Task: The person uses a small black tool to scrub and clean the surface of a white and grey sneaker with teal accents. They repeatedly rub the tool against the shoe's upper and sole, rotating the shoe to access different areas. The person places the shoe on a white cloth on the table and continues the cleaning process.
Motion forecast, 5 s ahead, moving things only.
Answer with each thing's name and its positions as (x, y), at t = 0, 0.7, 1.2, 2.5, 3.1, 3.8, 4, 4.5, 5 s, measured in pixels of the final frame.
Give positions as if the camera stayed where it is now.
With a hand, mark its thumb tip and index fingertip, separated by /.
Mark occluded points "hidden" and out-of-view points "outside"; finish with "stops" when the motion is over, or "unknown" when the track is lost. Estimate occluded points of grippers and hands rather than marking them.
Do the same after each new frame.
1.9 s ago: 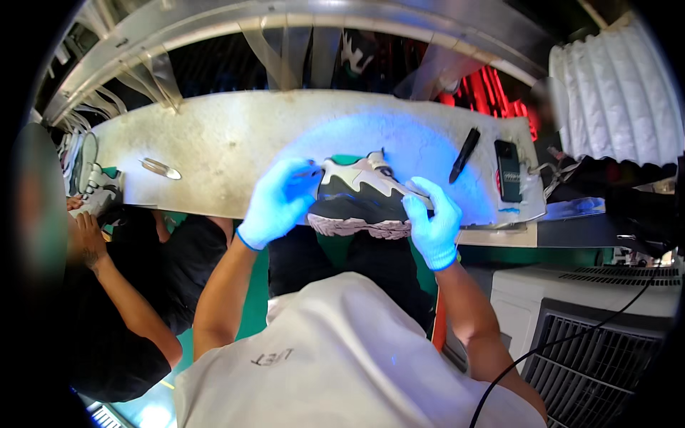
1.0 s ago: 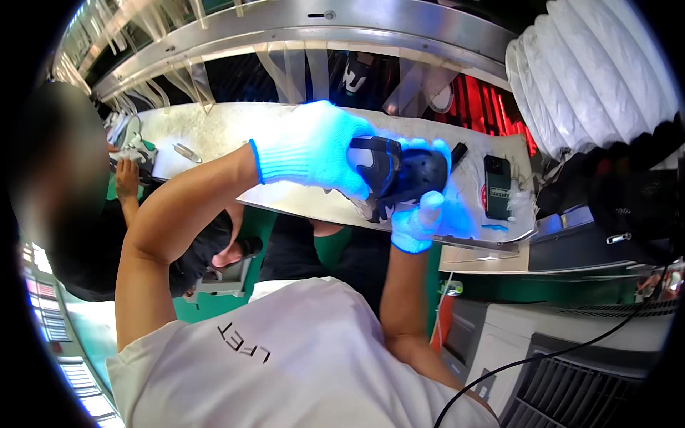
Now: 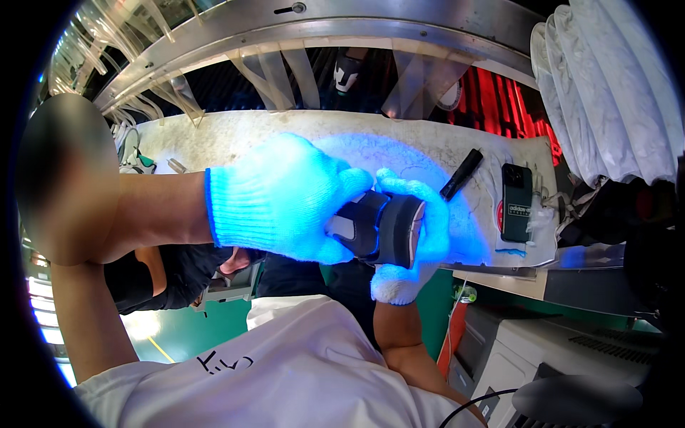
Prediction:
white and grey sneaker with teal insert and pink sole: (377, 227) (413, 247) (414, 248) (353, 261) (284, 226) (273, 223) (281, 216) (274, 215) (273, 213)
black-handled scraper tool: (461, 174) (461, 174) (461, 174) (461, 174) (439, 163) (311, 204) (331, 206) (335, 208) (324, 207)
left hand: (334, 250)/(347, 189) (375, 263)/(381, 218) (366, 265)/(372, 225) (331, 296)/(346, 214) (268, 275)/(252, 183) (273, 272)/(276, 182) (276, 269)/(276, 179) (274, 266)/(267, 187) (261, 248)/(264, 189)
right hand: (386, 286)/(407, 181) (459, 295)/(470, 191) (437, 254)/(463, 188) (381, 309)/(434, 233) (433, 176)/(457, 151) (373, 133)/(329, 165) (380, 149)/(347, 187) (373, 160)/(340, 188) (350, 152)/(323, 184)

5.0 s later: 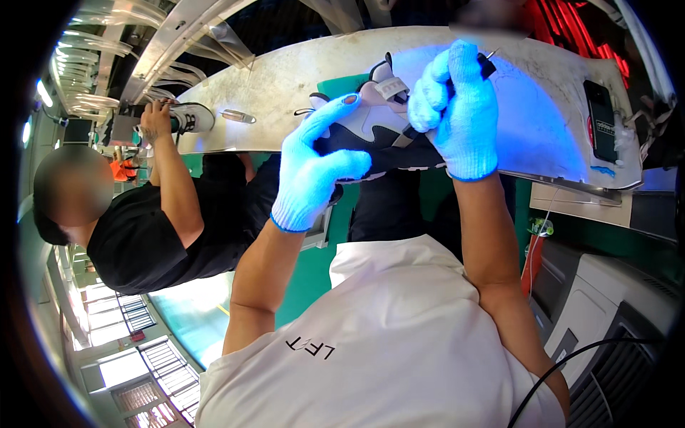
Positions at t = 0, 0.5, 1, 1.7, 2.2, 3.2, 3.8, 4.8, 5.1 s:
white and grey sneaker with teal insert and pink sole: (372, 124) (376, 128) (376, 125) (356, 122) (393, 124) (427, 111) (438, 102) (432, 108) (432, 107)
black-handled scraper tool: (444, 103) (437, 97) (457, 104) (433, 134) (510, 100) (480, 63) (488, 76) (490, 83) (485, 81)
left hand: (363, 165)/(356, 101) (364, 160)/(355, 98) (380, 161)/(350, 82) (375, 163)/(329, 90) (374, 133)/(363, 75) (402, 157)/(391, 63) (431, 147)/(423, 51) (441, 153)/(446, 56) (444, 148)/(445, 63)
right hand: (466, 42)/(437, 80) (430, 35)/(432, 78) (453, 45)/(452, 93) (379, 148)/(391, 136) (481, 78)/(480, 88) (447, 73)/(449, 68) (493, 31)/(486, 37) (495, 46)/(486, 64) (517, 35)/(504, 56)

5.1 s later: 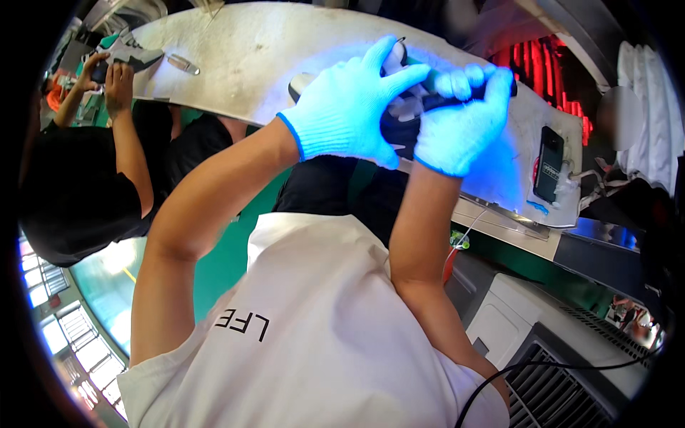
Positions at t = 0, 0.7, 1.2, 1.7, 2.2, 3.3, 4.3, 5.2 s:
white and grey sneaker with teal insert and pink sole: (394, 107) (399, 114) (402, 114) (400, 116) (404, 123) (400, 99) (400, 98) (381, 119)
black-handled scraper tool: (455, 98) (476, 124) (467, 119) (463, 106) (451, 114) (456, 98) (467, 106) (493, 120)
left hand: (392, 150)/(424, 70) (393, 151)/(425, 77) (391, 151)/(422, 77) (378, 154)/(427, 84) (394, 166)/(425, 95) (401, 165)/(427, 116) (403, 166)/(423, 119) (363, 160)/(388, 119)
right hand: (508, 71)/(486, 84) (546, 99)/(522, 95) (512, 85)/(494, 90) (495, 64)/(473, 71) (474, 72)/(459, 81) (460, 60)/(449, 80) (469, 75)/(461, 95) (380, 185)/(409, 121)

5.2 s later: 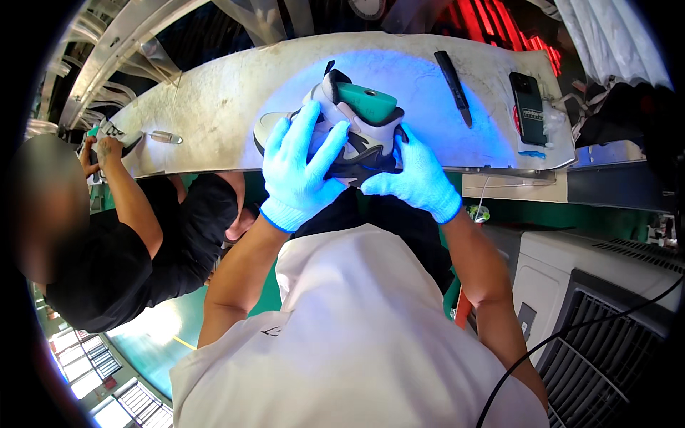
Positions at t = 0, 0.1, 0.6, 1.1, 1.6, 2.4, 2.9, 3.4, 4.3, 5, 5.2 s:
white and grey sneaker with teal insert and pink sole: (345, 128) (344, 132) (338, 132) (334, 122) (341, 128) (338, 139) (322, 185) (348, 108) (348, 84) (336, 92) (334, 64)
black-handled scraper tool: (454, 88) (454, 88) (454, 88) (454, 88) (454, 88) (454, 88) (454, 88) (454, 88) (420, 133) (468, 108) (460, 105)
left hand: (345, 170)/(348, 126) (346, 170)/(346, 132) (348, 163)/(348, 135) (284, 167)/(248, 118) (330, 164)/(313, 106) (347, 183)/(311, 104) (324, 207)/(317, 192) (356, 142)/(308, 88) (338, 114)/(310, 65) (303, 125)/(291, 84) (293, 91)/(293, 61)
right hand: (363, 187)/(373, 120) (360, 189)/(368, 127) (356, 173)/(361, 139) (362, 141)/(375, 113) (355, 153)/(364, 122) (384, 177)/(368, 135) (388, 193)/(390, 153) (393, 111)/(413, 69) (407, 127)/(407, 117) (449, 98)/(471, 84) (448, 92)/(481, 75)

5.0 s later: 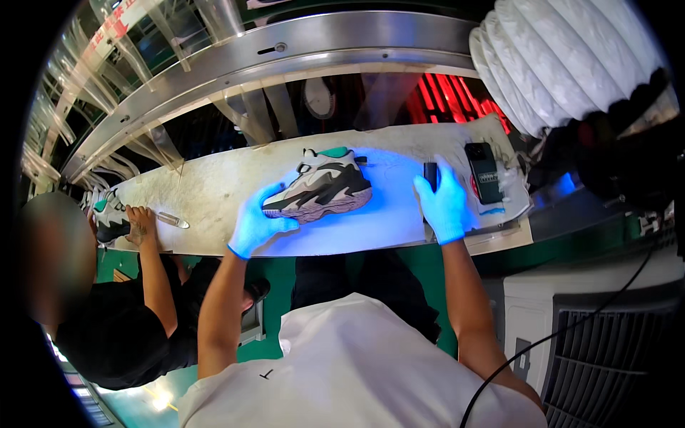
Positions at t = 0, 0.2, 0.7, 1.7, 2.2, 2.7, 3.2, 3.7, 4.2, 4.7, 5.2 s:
white and grey sneaker with teal insert and pink sole: (321, 187) (318, 167) hidden hidden hidden hidden hidden hidden hidden hidden hidden
white and grey sneaker upper with teal insert: (319, 98) (319, 98) (319, 98) hidden hidden hidden (292, 111) (317, 216) (321, 218) (313, 225) (327, 195)
black and pink shoe sole: hidden hidden hidden hidden hidden hidden hidden hidden hidden (371, 218) (388, 265)
left hand: (296, 217)/(283, 181) (288, 192)/(285, 164) unknown
right hand: (415, 180)/(432, 164) (414, 174)/(440, 152) (409, 184)/(430, 161) (462, 97)/(472, 88) (431, 113)/(439, 93) (407, 183)/(410, 167) (409, 181)/(414, 168) (317, 23)/outside (279, 17)/(278, 6) (383, 281)/(389, 257) (384, 282)/(387, 257)

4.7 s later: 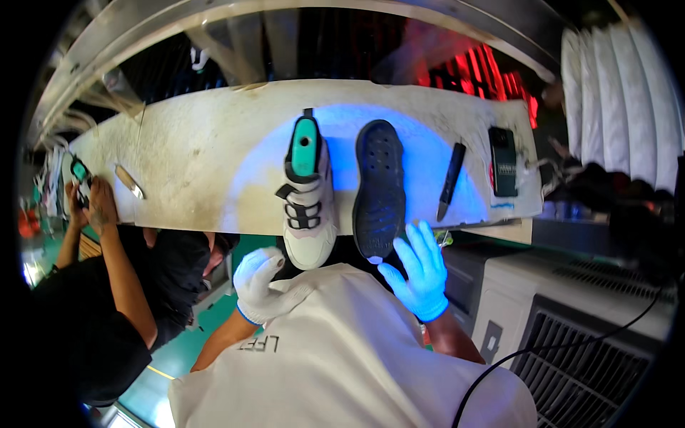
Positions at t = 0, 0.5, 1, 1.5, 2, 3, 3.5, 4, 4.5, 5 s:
white and grey sneaker upper with teal insert: (308, 193) (341, 169) (380, 195) (372, 226) (377, 226) (363, 233) (363, 217) (335, 211) (323, 206) (310, 193)
black and pink shoe sole: (379, 190) (414, 273) (406, 262) (394, 297) (404, 297) (375, 311) (363, 289) (336, 273) (323, 268) (307, 248)
left hand: (306, 274)/(286, 258) (347, 235)/(345, 179) (380, 252)/(382, 257) (395, 310)/(364, 301) (402, 306)/(371, 308) (379, 322)/(377, 286) (369, 315)/(368, 273) (336, 284)/(314, 249) (326, 283)/(309, 239) (300, 258)/(294, 211)
right hand: (384, 263)/(396, 240) (407, 292)/(419, 270) (422, 273)/(430, 241) (382, 299)/(407, 290) (392, 295)/(415, 294) (361, 316)/(410, 271) (348, 302)/(392, 244) (316, 284)/(366, 224) (311, 283)/(348, 226) (309, 261)/(339, 234)

